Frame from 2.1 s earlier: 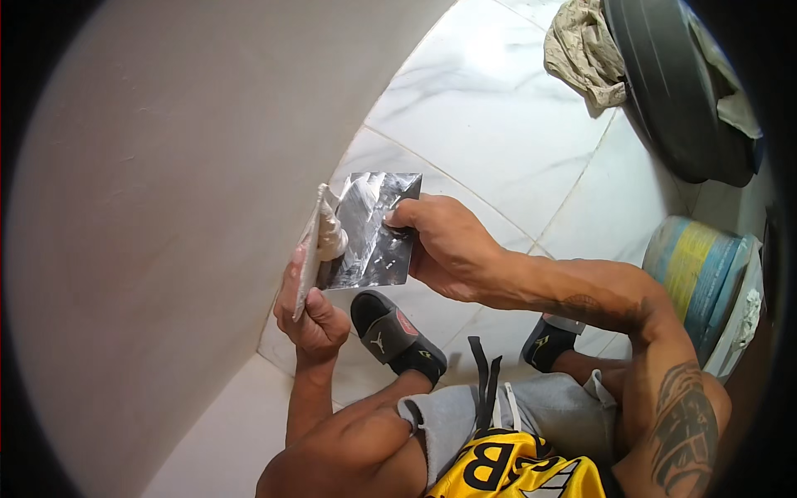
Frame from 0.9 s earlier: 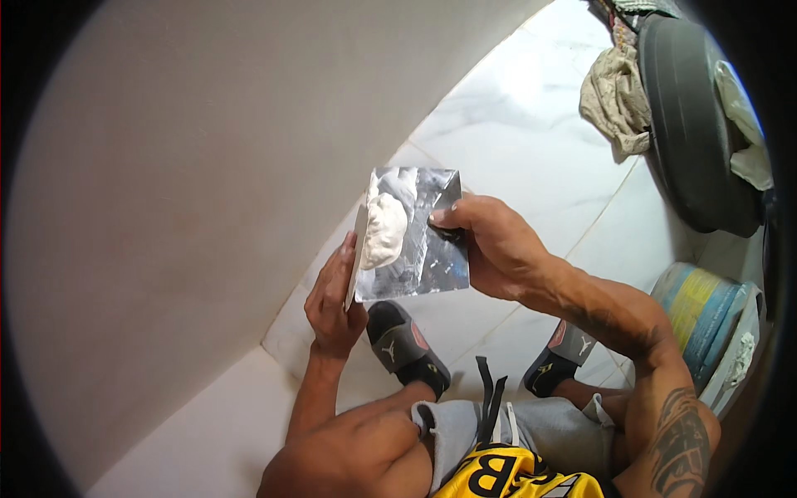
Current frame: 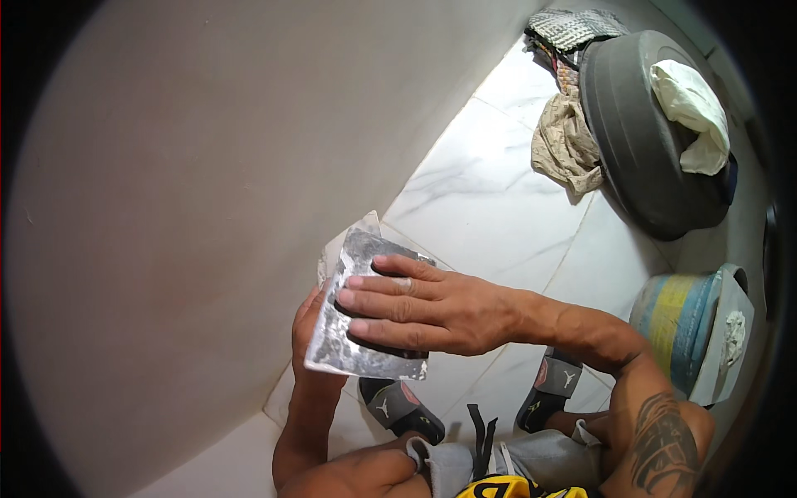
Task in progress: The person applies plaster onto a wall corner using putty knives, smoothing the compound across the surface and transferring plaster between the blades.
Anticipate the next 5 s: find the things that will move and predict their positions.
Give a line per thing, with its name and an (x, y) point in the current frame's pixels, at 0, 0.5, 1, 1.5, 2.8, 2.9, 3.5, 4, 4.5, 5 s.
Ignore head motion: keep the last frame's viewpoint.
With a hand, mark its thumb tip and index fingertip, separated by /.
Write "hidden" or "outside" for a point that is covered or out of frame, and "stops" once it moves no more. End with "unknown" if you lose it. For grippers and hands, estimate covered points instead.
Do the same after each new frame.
shiny metal putty knife: (367, 309) (436, 235) (420, 289) (441, 266) (427, 113) (424, 117) (468, 47) (414, 123) (498, 74) (465, 63)
white plaster-coated putty knife: (342, 247) (347, 289) (354, 297) (354, 300) (357, 338) (357, 336) (344, 341) (369, 302) (383, 292) (381, 294)
left hand: (319, 290)/(346, 276) (312, 280)/(330, 265) (328, 281)/(351, 267) (330, 288)/(349, 273) (329, 325)/(345, 311) (330, 323)/(345, 310) (318, 326)/(333, 316) (335, 286)/(354, 279) (352, 272)/(373, 265) (352, 275)/(372, 264)
right hand: (404, 332)/(352, 332) (470, 238)/(421, 229) (457, 314)/(412, 304) (481, 254)/(441, 260) (434, 138)/(434, 102) (432, 145)/(431, 109) (475, 66)/(468, 42) (432, 151)/(424, 115) (495, 77)/(492, 82) (470, 80)/(471, 62)

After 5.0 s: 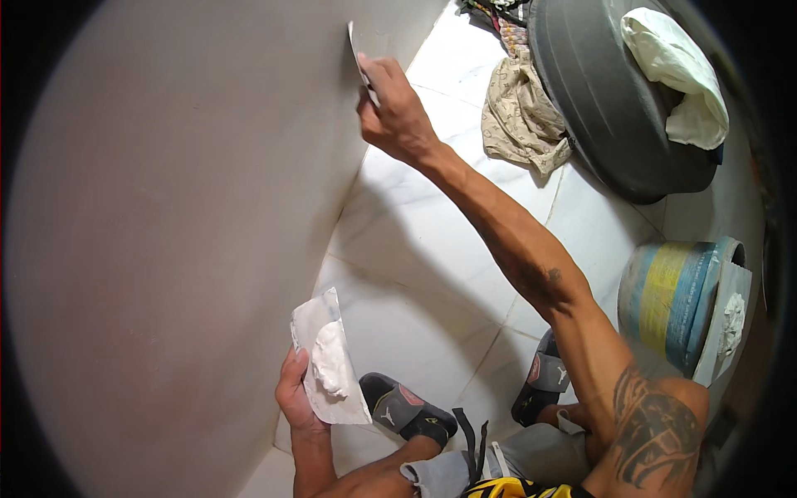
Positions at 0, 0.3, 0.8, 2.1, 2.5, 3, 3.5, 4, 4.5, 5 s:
shiny metal putty knife: (362, 65) (405, 74) (358, 95) (391, 81) (332, 119) (398, 50) (408, 141) (381, 132) (322, 189) (373, 224)
white plaster-coated putty knife: (329, 357) (329, 360) (332, 358) (328, 369) (331, 365) (330, 370) (325, 374) (324, 378) (321, 374) (334, 335)
left hand: (296, 348)/(313, 329) (293, 348)/(312, 333) (295, 347)/(313, 333) (291, 359)/(309, 347) (293, 353)/(313, 344) (292, 358)/(310, 348) (290, 365)/(307, 354) (287, 370)/(304, 360) (284, 367)/(303, 357) (305, 328)/(323, 311)
right hand: (374, 84)/(369, 61) (409, 71)/(408, 80) (375, 114)/(366, 88) (390, 67)/(389, 72) (348, 153)/(338, 105) (394, 59)/(397, 58) (408, 139)/(405, 144) (379, 142)/(380, 138) (332, 223)/(330, 178) (396, 252)/(373, 230)

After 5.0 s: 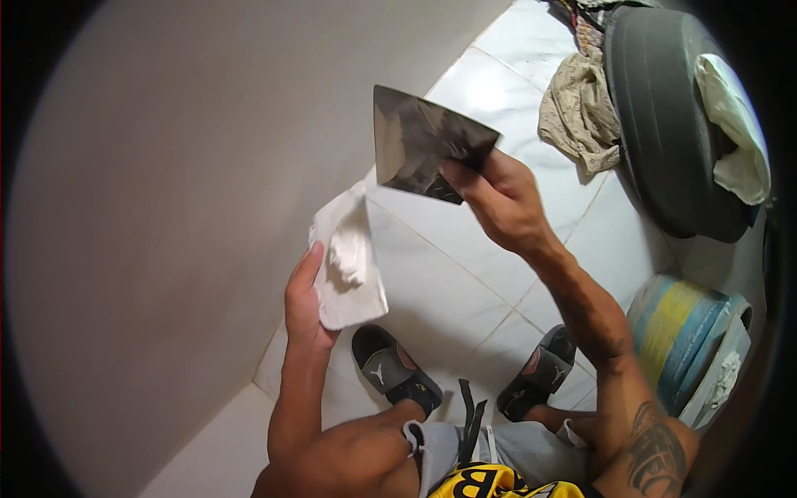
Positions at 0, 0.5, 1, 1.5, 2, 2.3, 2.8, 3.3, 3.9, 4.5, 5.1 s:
shiny metal putty knife: (427, 144) (428, 270) (464, 210) (411, 233) (407, 239) (407, 236) (406, 233) (499, 110) (422, 230) (413, 288) (465, 68)
white plaster-coated putty knife: (347, 258) (354, 253) (286, 208) (356, 269) (356, 267) (349, 248) (334, 240) (352, 252) (339, 245) (335, 262) (324, 261)
left hand: (319, 243)/(342, 229) (335, 231)/(369, 220) (248, 248)/(248, 205) (339, 295)/(326, 261) (340, 286)/(350, 256) (328, 274)/(338, 243) (320, 264)/(325, 241) (323, 259)/(331, 228) (303, 241)/(336, 223) (313, 244)/(346, 229) (295, 250)/(320, 239)
right hand: (444, 179)/(425, 151) (462, 292)/(420, 289) (487, 210)/(470, 198) (435, 223)/(414, 214) (429, 224)/(405, 219) (433, 222)/(402, 211) (442, 218)/(407, 206) (496, 203)/(489, 140) (459, 247)/(413, 239) (446, 323)/(407, 312) (490, 94)/(472, 76)

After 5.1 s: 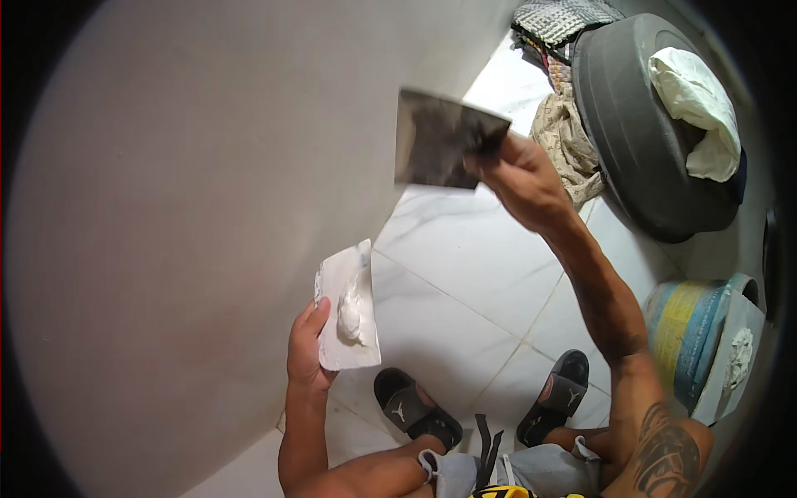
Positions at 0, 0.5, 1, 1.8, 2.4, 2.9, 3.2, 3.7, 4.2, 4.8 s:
shiny metal putty knife: (446, 141) (421, 30) (376, 96) (445, 46) (351, 111) (319, 232) (447, 36) (322, 125) (382, 170) (413, 80)
white plaster-coated putty knife: (347, 308) (348, 339) (342, 348) (315, 354) (311, 353) (291, 364) (306, 358) (292, 361) stops
left hand: (323, 298)/(343, 289) (323, 328)/(342, 318) (316, 337)/(334, 323) (283, 348)/(299, 324) (276, 345)/(291, 323) (251, 356)/(265, 330) (264, 349)/(277, 331) (250, 351)/(265, 331) (244, 357)/(259, 340) (253, 352)/(264, 329)
right hand: (466, 159)/(452, 145) (434, 65)/(424, 27) (381, 139)/(379, 86) (445, 94)/(440, 58) (369, 154)/(355, 94) (340, 254)/(323, 213) (445, 61)/(434, 38) (343, 170)/(335, 123) (397, 197)/(388, 159) (418, 105)/(412, 70)

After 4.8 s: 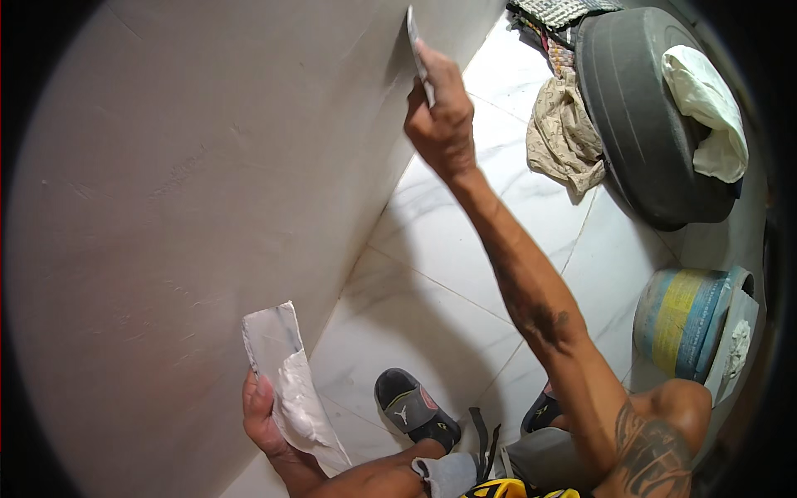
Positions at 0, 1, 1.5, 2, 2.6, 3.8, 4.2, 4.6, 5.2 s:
shiny metal putty knife: (420, 56) (444, 200) (426, 326) (492, 244) (433, 302) (454, 267) (491, 242) (431, 300) (456, 307)
white plaster-coated putty knife: (290, 386) (364, 315) (360, 310) (329, 282) (341, 302) (340, 351) (385, 307) (349, 297) (354, 307)
left hand: (246, 376)/(255, 346) (327, 313)/(350, 295) (344, 303)/(380, 284) (285, 307)/(294, 266) (336, 365)/(307, 327) (358, 351)/(332, 323) (349, 298)/(370, 278) (327, 301)/(355, 278) (321, 290)/(355, 274)
right hand: (423, 84)/(420, 44) (465, 234)/(446, 202) (456, 343)/(416, 358) (512, 239)/(494, 227) (460, 290)/(441, 282) (493, 247)/(466, 241) (490, 302)/(499, 249) (459, 327)/(431, 321) (489, 333)/(446, 331)

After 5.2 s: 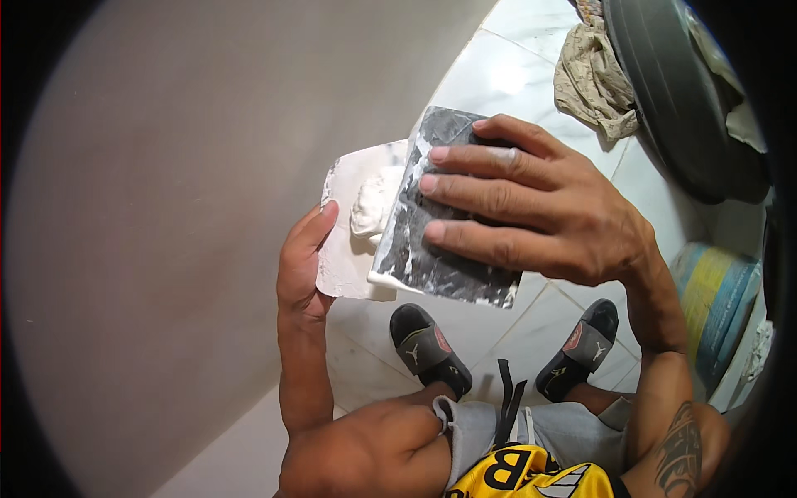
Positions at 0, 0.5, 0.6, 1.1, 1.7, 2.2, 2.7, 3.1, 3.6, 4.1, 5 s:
shiny metal putty knife: (451, 208) (452, 222) (458, 212) (456, 69) (408, 49) (365, 131) (431, 115) (437, 70) (407, 82) (385, 54) (404, 51)
white plaster-coated putty knife: (361, 222) (361, 230) (352, 230) (347, 260) (340, 286) (328, 288) (320, 289) (320, 289) (313, 291) (315, 293) (302, 305)
left hand: (327, 202)/(364, 190) (331, 210)/(363, 200) (324, 216)/(354, 204) (318, 247)/(340, 237) (310, 274)/(333, 258) (296, 274)/(319, 253) (279, 274)/(300, 260) (281, 271)/(303, 260) (276, 275)/(299, 258) (275, 276)/(297, 261) (260, 293)/(283, 277)
right hand: (490, 244)/(437, 231) (494, 239)/(449, 235) (505, 202)/(458, 188) (463, 88)/(454, 73) (418, 85)/(406, 43) (368, 163)/(367, 119) (432, 136)/(432, 124) (442, 64)/(438, 71) (422, 103)/(415, 80) (399, 87)/(399, 48) (417, 86)/(405, 44)

